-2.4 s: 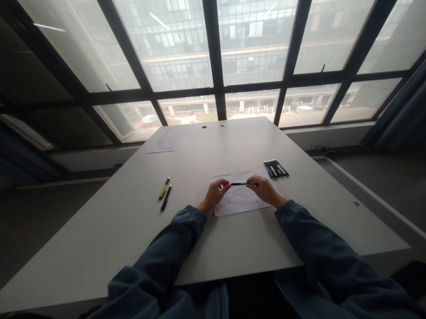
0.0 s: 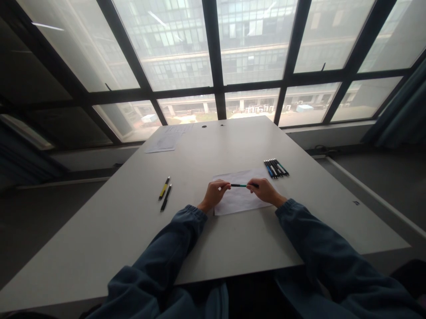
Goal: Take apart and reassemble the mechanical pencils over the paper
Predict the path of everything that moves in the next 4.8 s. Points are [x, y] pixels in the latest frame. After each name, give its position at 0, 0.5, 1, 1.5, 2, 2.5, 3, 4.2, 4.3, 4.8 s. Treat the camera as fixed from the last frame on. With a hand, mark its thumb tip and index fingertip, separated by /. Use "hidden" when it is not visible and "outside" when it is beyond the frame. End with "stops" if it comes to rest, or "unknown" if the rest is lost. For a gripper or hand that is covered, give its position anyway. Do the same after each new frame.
teal and black mechanical pencil: [244, 185] [244, 183] [253, 178] [262, 180] [261, 177] [259, 179] [256, 180] [255, 180] [258, 178] [262, 176]
left hand: [231, 185]/[231, 188] [231, 184]/[231, 188] [227, 181]/[232, 186] [226, 181]/[229, 183] [233, 193]/[235, 181] [238, 200]/[241, 189] stops
right hand: [247, 186]/[248, 189] [249, 182]/[250, 180] [262, 168]/[255, 174] [274, 165]/[271, 177] [275, 164]/[259, 173] [250, 176]/[251, 181] [249, 178]/[250, 183] [247, 178]/[249, 183] [249, 175]/[251, 181] [251, 177]/[259, 168]

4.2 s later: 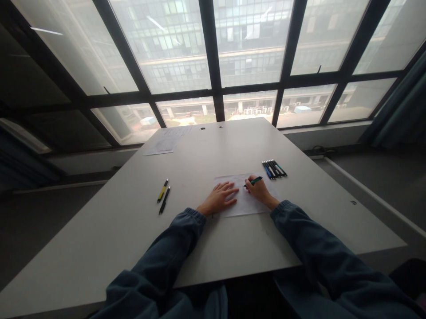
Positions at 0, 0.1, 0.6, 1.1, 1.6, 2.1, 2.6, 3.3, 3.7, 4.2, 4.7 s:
teal and black mechanical pencil: [253, 182] [255, 180] [259, 177] [255, 178] [259, 174] [283, 160] [280, 166] stops
right hand: [245, 179]/[247, 184] [247, 177]/[249, 182] [249, 179]/[257, 169] [244, 183]/[256, 166] [254, 174]/[260, 162] [282, 162]/[283, 159] [283, 168]/[281, 165] [284, 166]/[281, 166] [288, 165]/[285, 162] [269, 168]/[265, 166] [233, 192]/[230, 193]

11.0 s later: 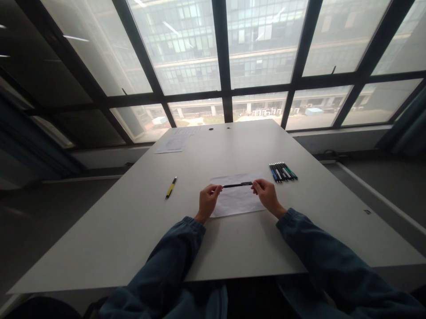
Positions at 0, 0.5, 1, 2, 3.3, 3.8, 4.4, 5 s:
black mechanical pencil (barrel): [238, 184] [238, 185] [238, 186] [249, 184] [243, 185] [244, 184] stops
left hand: [221, 186]/[223, 190] [221, 186]/[223, 191] [221, 186]/[223, 192] [234, 188]/[232, 189] [231, 187]/[231, 187] [234, 188]/[232, 185] [235, 188]/[232, 183] [231, 185]/[230, 185]
right hand: [253, 181]/[252, 187] [253, 182]/[252, 188] [253, 182]/[253, 191] [263, 179]/[264, 187] [253, 184]/[252, 185] [255, 182]/[254, 183] stops

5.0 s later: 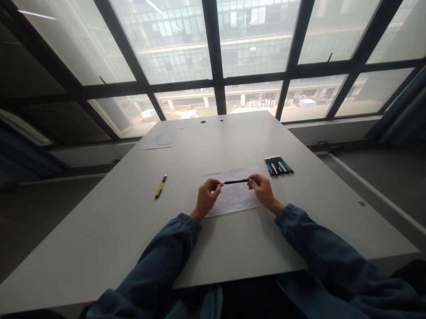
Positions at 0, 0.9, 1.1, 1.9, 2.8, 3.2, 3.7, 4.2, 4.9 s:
black mechanical pencil (barrel): [238, 181] [243, 178] [247, 175] [243, 176] stops
thin inner lead tube: hidden [224, 182] [224, 180] [226, 184] [228, 185] [231, 185] [233, 185] [236, 182] [240, 180]
right hand: [248, 179]/[248, 180] [253, 176]/[253, 175] [258, 173]/[257, 173] [251, 180]/[250, 178] [240, 184]/[238, 180] [241, 184]/[240, 187] [243, 183]/[242, 185] [246, 182]/[245, 183] [248, 180]/[248, 183]

